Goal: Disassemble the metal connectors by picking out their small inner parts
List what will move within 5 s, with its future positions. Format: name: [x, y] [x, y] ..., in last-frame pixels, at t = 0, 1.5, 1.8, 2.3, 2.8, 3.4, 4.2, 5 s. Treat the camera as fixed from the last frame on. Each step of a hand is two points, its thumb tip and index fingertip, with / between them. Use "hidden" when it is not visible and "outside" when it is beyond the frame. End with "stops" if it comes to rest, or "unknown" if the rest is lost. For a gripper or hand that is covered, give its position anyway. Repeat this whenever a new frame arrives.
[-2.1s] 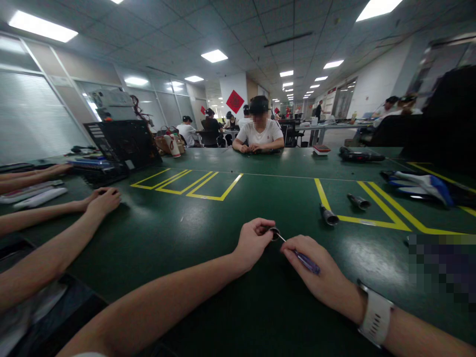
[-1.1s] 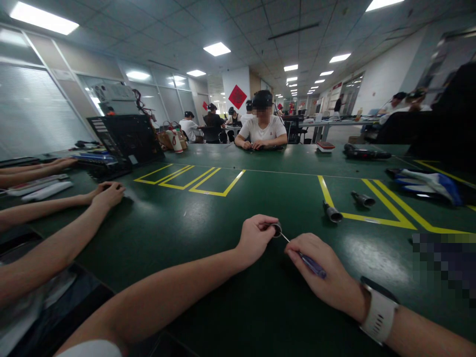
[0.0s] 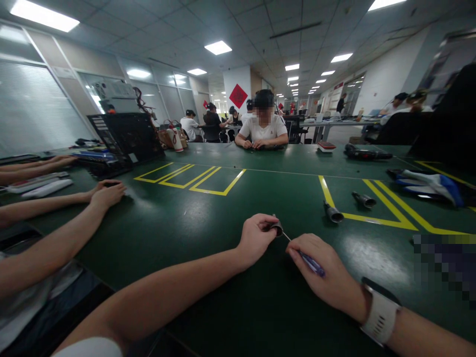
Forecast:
purple-handled screwdriver: [305, 258] [309, 251] [309, 252] [309, 251] [315, 250] [317, 246] [319, 245] [316, 249]
left hand: [277, 232]/[279, 221] [276, 231]/[276, 220] [276, 232]/[277, 220] [273, 230]/[275, 220] [281, 240]/[286, 226] [285, 237]/[283, 219] [286, 239]/[283, 220] [281, 232]/[278, 216]
right hand: [293, 253]/[287, 257] [293, 248]/[289, 255] [294, 246]/[290, 255] [293, 247]/[293, 259] [296, 246]/[297, 259] [299, 243]/[300, 257] [301, 242]/[303, 257] [299, 243]/[297, 255]

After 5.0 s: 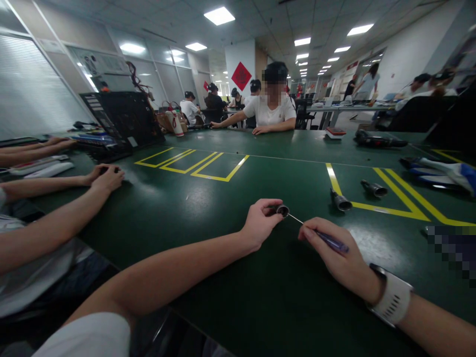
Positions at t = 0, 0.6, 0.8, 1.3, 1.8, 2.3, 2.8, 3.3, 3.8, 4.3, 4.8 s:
purple-handled screwdriver: [323, 236] [332, 226] [328, 228] [322, 247] [312, 243] [309, 247] [297, 232] [352, 172] [355, 187] [371, 185] [356, 175]
metal connector: [280, 210] [280, 211] [279, 212] [278, 209] [280, 212] [278, 215] [283, 216] [345, 162] [355, 184] [344, 183] [344, 183]
metal connector: [374, 189] [374, 189] [374, 189] [374, 189] [374, 189] [374, 189] [374, 189] [371, 188] [369, 187] [368, 186] [361, 179]
left hand: [285, 218]/[282, 202] [283, 218]/[282, 203] [284, 218]/[282, 203] [284, 217]/[281, 202] [285, 218]/[284, 206] [282, 216]/[284, 209] [291, 226]/[291, 206] [295, 225]/[292, 202] [294, 225]/[293, 205] stops
right hand: [305, 230]/[302, 241] [313, 222]/[314, 234] [312, 224]/[315, 240] [305, 239]/[301, 247] [299, 238]/[292, 241] [298, 243]/[292, 246] [292, 237]/[284, 226] [336, 177]/[339, 170] [350, 186]/[358, 187] [363, 184]/[370, 186] [340, 176]/[351, 178]

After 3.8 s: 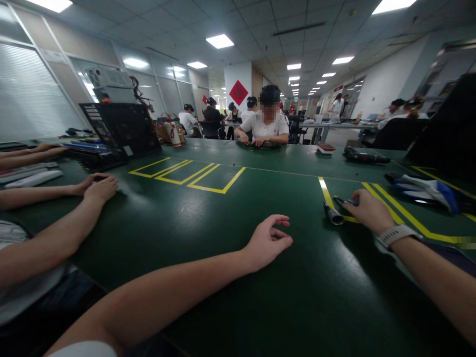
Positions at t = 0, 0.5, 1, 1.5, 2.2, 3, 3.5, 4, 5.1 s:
purple-handled screwdriver: [348, 201] [362, 199] [348, 191] [291, 230] [306, 220] [320, 222] [319, 222] [318, 224] [303, 240]
metal connector: [347, 203] [338, 202] stops
metal connector: [361, 202] [360, 200] [352, 195] [276, 230] [279, 231] [273, 219] [274, 222] [274, 224] [270, 220]
left hand: [292, 240]/[291, 220] [292, 242]/[292, 222] [292, 239]/[292, 222] [281, 242]/[287, 226] [276, 237]/[289, 230] [277, 231]/[278, 212] [275, 232]/[283, 216] [274, 233]/[283, 219] [274, 223]/[273, 211]
right hand: [343, 201]/[351, 202] [355, 198]/[361, 201] [334, 192]/[344, 193] [275, 228]/[282, 229] [294, 217]/[293, 218] [302, 211]/[303, 235] [301, 213]/[307, 238] [297, 214]/[306, 239] [286, 232]/[286, 246]

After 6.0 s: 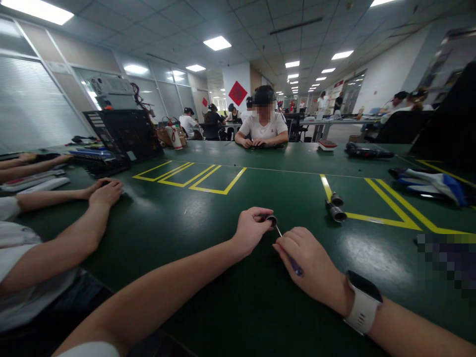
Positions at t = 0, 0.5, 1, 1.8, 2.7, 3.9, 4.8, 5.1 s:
purple-handled screwdriver: [290, 257] [292, 255] [315, 237] [313, 230] [305, 238] [304, 233] [291, 242] [297, 236]
left hand: [274, 222]/[274, 212] [274, 224]/[275, 214] [272, 222]/[273, 212] [272, 224]/[272, 211] [271, 221]/[271, 210] [273, 223]/[271, 210] [267, 215]/[266, 204] [268, 214]/[267, 204]
right hand: [278, 247]/[275, 252] [280, 247]/[277, 252] [293, 224]/[297, 245] [299, 213]/[307, 236] [287, 229]/[287, 245] [283, 224]/[278, 242] [279, 236]/[274, 248] [287, 231]/[276, 234]

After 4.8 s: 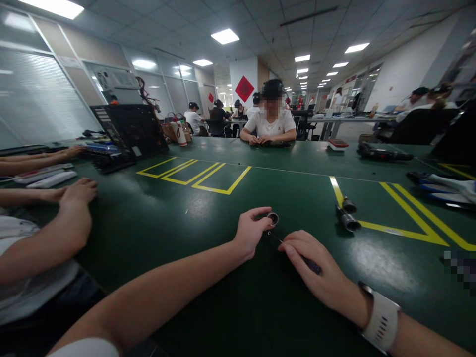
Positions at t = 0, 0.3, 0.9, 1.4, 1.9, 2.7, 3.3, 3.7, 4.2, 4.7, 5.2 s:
purple-handled screwdriver: [300, 256] [307, 251] [305, 251] [304, 253] [303, 256] [331, 241] [325, 238] [323, 242] [313, 244] [301, 258] [301, 261]
left hand: [272, 221]/[272, 209] [274, 220]/[273, 209] [278, 222]/[278, 212] [278, 223]/[278, 213] [276, 222]/[279, 214] [274, 222]/[276, 214] [271, 222]/[275, 214] [271, 221]/[273, 212] [275, 224]/[276, 212] [277, 224]/[277, 214] [277, 223]/[279, 216]
right hand: [287, 249]/[281, 261] [295, 243]/[283, 246] [291, 241]/[280, 240] [291, 245]/[278, 243] [290, 248]/[279, 246] [316, 222]/[324, 248] [305, 222]/[312, 247] [306, 223]/[305, 247] [294, 237]/[287, 239] [290, 251]/[277, 249] [288, 253]/[275, 249]

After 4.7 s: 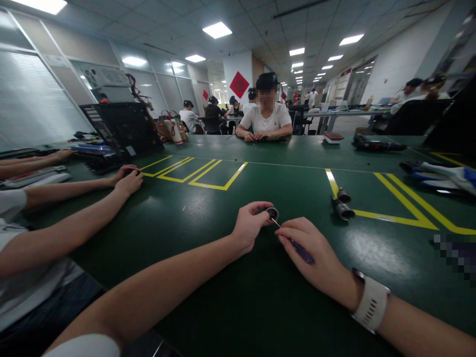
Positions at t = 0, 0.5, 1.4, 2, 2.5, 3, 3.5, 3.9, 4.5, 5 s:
purple-handled screwdriver: [296, 246] [296, 249] [297, 250] [298, 248] [342, 186] [350, 189] [350, 191] [313, 188] [271, 188] [276, 190]
metal connector: [343, 196] [343, 196] [343, 196] [343, 196] [345, 200] [346, 202] hidden hidden hidden [258, 195]
metal connector: [271, 213] [270, 214] [271, 214] [264, 210] [276, 216] [336, 209] [342, 206] [299, 197] [247, 196] [241, 190]
metal connector: [343, 210] [343, 210] [343, 210] [343, 210] [343, 210] [345, 210] [346, 207] [303, 195] [251, 196] [248, 196]
left hand: [273, 215]/[273, 206] [273, 215]/[275, 207] [273, 216]/[276, 207] [266, 214]/[273, 206] [284, 221]/[286, 209] [354, 222]/[335, 198] [355, 215]/[341, 204] [307, 202]/[300, 196] [255, 200]/[250, 196] [247, 189]/[247, 185]
right hand: [285, 240]/[273, 238] [284, 242]/[270, 238] [285, 243]/[271, 238] [287, 243]/[275, 239] [324, 181]/[321, 182] [339, 190]/[340, 187] [340, 193]/[340, 192] [304, 192]/[304, 190] [264, 194]/[262, 190] [270, 196]/[266, 189]

